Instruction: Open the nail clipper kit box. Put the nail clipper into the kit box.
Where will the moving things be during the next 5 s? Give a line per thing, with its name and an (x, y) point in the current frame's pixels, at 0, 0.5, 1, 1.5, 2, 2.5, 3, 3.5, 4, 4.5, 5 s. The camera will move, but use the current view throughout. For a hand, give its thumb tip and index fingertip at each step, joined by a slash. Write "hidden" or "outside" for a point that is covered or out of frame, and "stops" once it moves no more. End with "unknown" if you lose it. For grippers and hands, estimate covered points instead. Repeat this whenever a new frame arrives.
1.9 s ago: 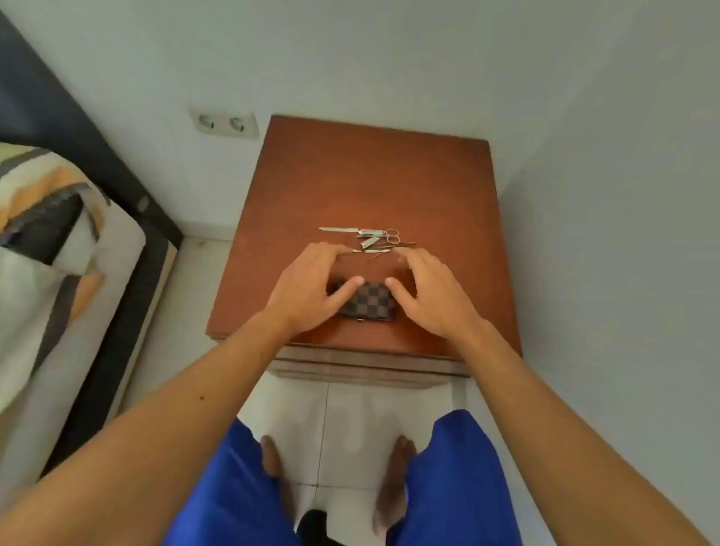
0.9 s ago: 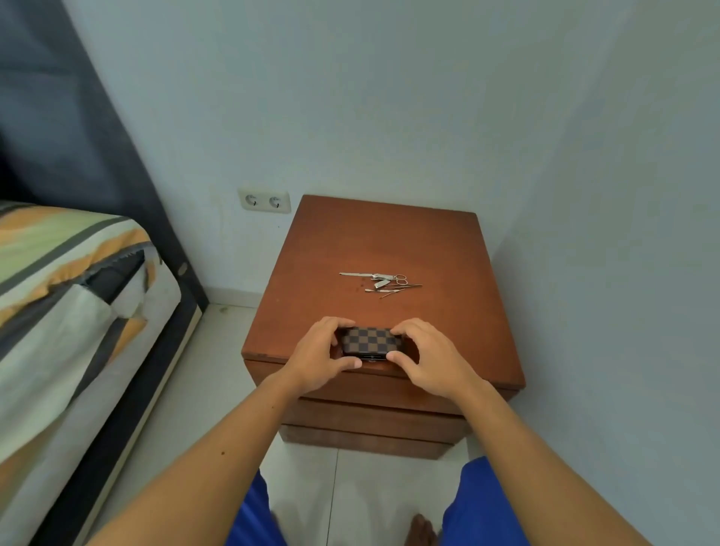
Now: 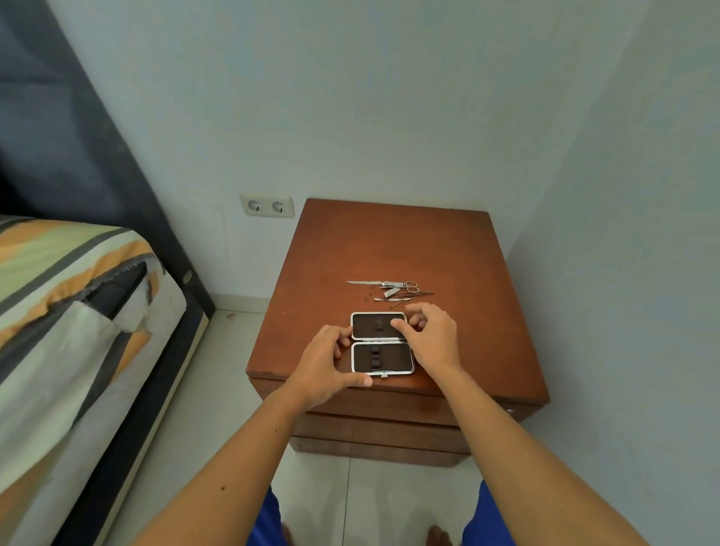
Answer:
silver nail clipper: (393, 285) (393, 285) (393, 285) (393, 285) (393, 285) (391, 284) (404, 277) (401, 338) (400, 351) stops
left hand: (370, 380)/(355, 332) (361, 318)/(358, 315) (364, 368)/(347, 375) (367, 367)/(350, 369) (363, 331)/(364, 317) stops
right hand: (395, 321)/(404, 312) (411, 358)/(414, 358) (406, 325)/(411, 328) (412, 326)/(413, 328) (422, 300)/(421, 298) (387, 279)/(384, 275) (402, 272)/(401, 262) (400, 334)/(398, 326) (399, 363)/(396, 339) stops

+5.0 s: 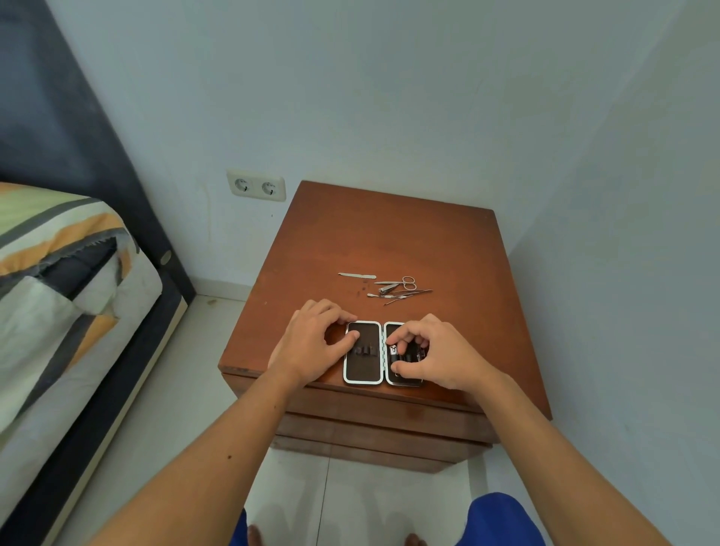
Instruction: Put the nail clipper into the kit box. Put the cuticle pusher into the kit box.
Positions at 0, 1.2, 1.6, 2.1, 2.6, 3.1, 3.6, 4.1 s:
silver nail clipper: (389, 289) (403, 285) (408, 343) (411, 357) (408, 366) stops
metal cuticle pusher: (414, 293) (414, 293) (414, 293) (414, 293) (414, 293) (414, 293) (411, 292) (379, 318)
left hand: (355, 330)/(355, 318) (355, 328)/(354, 317) (355, 327)/(355, 316) (358, 327)/(359, 317) (355, 329)/(356, 319) (353, 327)/(355, 319) (354, 328)/(355, 320) (363, 387)/(355, 315)
right hand: (394, 366)/(388, 345) (405, 271)/(396, 267) (410, 326)/(405, 326) (407, 369)/(405, 343) (404, 376)/(402, 351) (419, 297)/(409, 290) (413, 293)/(407, 291) (383, 313)/(380, 292)

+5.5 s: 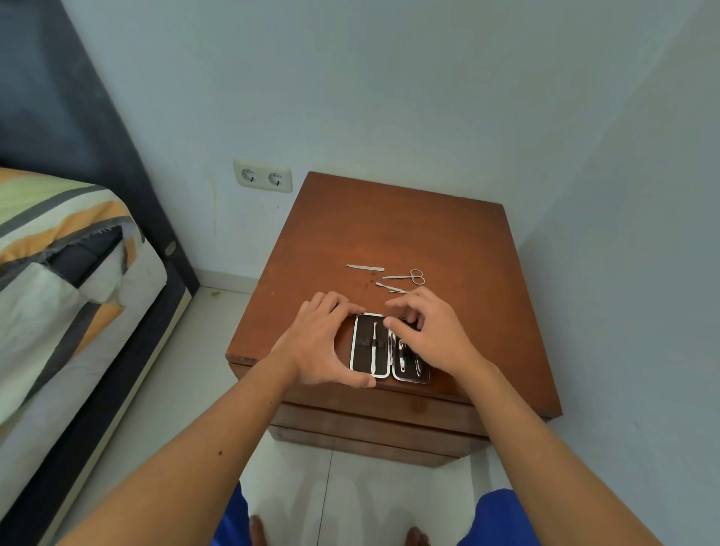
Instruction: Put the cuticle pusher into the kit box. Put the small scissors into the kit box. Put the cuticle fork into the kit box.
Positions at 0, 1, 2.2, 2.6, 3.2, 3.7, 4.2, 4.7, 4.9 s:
small silver scissors: hidden (417, 276) (419, 323) (414, 326) (415, 324) (413, 339) (414, 346) stops
right hand: (386, 321)/(385, 306) (423, 284)/(427, 280) (425, 308)/(420, 308) (418, 310)/(412, 311) (421, 310)/(413, 309) (413, 326)/(407, 315) (410, 370)/(408, 330) (405, 285)/(401, 287) (381, 281)/(379, 281)

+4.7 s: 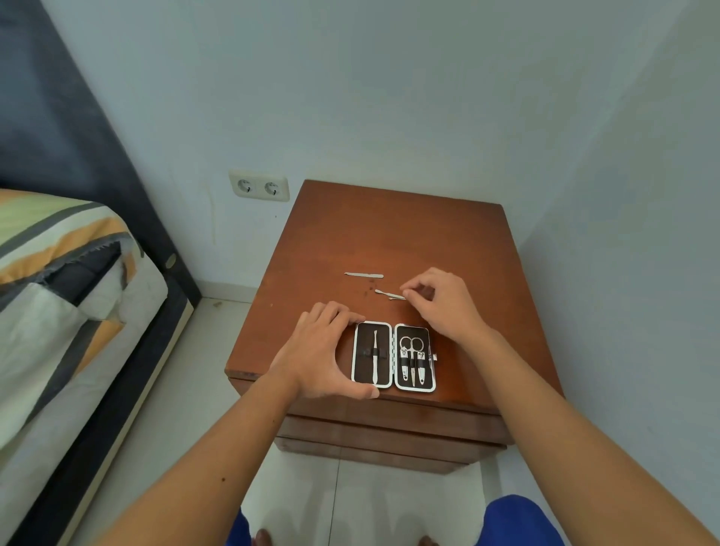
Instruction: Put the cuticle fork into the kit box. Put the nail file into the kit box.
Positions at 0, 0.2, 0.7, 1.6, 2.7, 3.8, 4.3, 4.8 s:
metal cuticle fork: (390, 294) (385, 290) (378, 303) (365, 328) (360, 357) stops
flat metal nail file: (364, 275) (364, 275) (364, 275) (364, 275) (364, 275) (395, 293) (394, 324) (386, 340)
right hand: (404, 292)/(400, 294) (380, 288)/(378, 288) (386, 276)/(382, 274) (364, 321)/(363, 312) (376, 311)/(377, 303) (413, 290)/(405, 286) (406, 305)/(403, 303) (387, 321)/(383, 316)

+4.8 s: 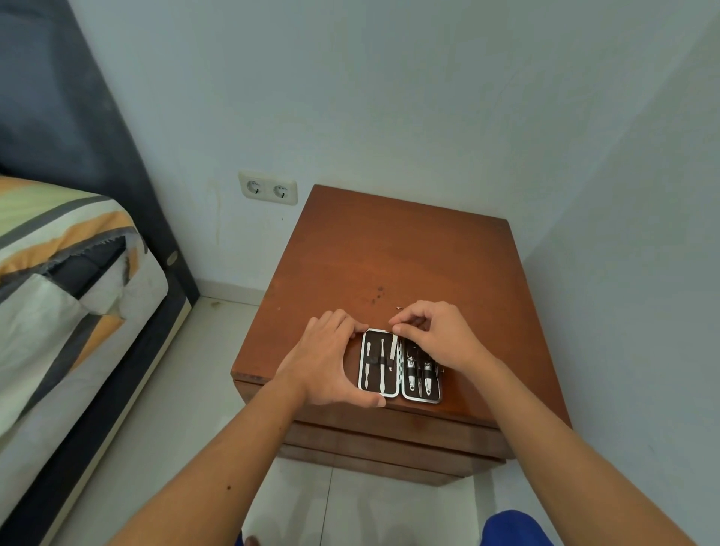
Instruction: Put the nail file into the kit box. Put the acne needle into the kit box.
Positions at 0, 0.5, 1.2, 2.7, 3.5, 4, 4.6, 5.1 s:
flat metal nail file: (394, 349) (392, 363) stops
thin metal acne needle: (402, 308) (402, 308) (414, 309) (399, 333) (394, 310) (404, 303) (403, 311) (410, 300)
right hand: (395, 329)/(391, 325) (387, 375)/(391, 331) (419, 310)/(415, 303) (402, 324)/(392, 328) (393, 304)/(392, 293) (402, 301)/(394, 290) (399, 313)/(394, 310) (410, 302)/(404, 300)

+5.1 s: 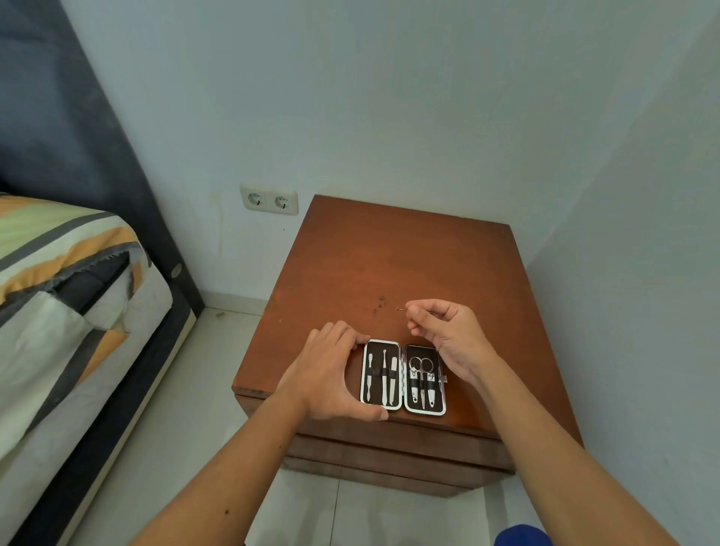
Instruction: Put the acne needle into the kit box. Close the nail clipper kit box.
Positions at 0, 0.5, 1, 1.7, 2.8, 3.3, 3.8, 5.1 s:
thin metal acne needle: (409, 312) (417, 311) (402, 319) (386, 334) (379, 365) (377, 371) (378, 375) (396, 341)
left hand: (389, 415)/(369, 342) (389, 414)/(369, 340) (389, 415)/(369, 342) (388, 414)/(368, 344) (389, 413)/(369, 345) (388, 415)/(369, 344) (387, 415)/(368, 344) (361, 348)/(369, 326)
right hand: (411, 313)/(405, 310) (408, 312)/(414, 299) (398, 322)/(408, 303) (381, 335)/(387, 317) (375, 378)/(377, 342) (373, 391)/(376, 349) (383, 382)/(383, 339) (425, 393)/(433, 385)

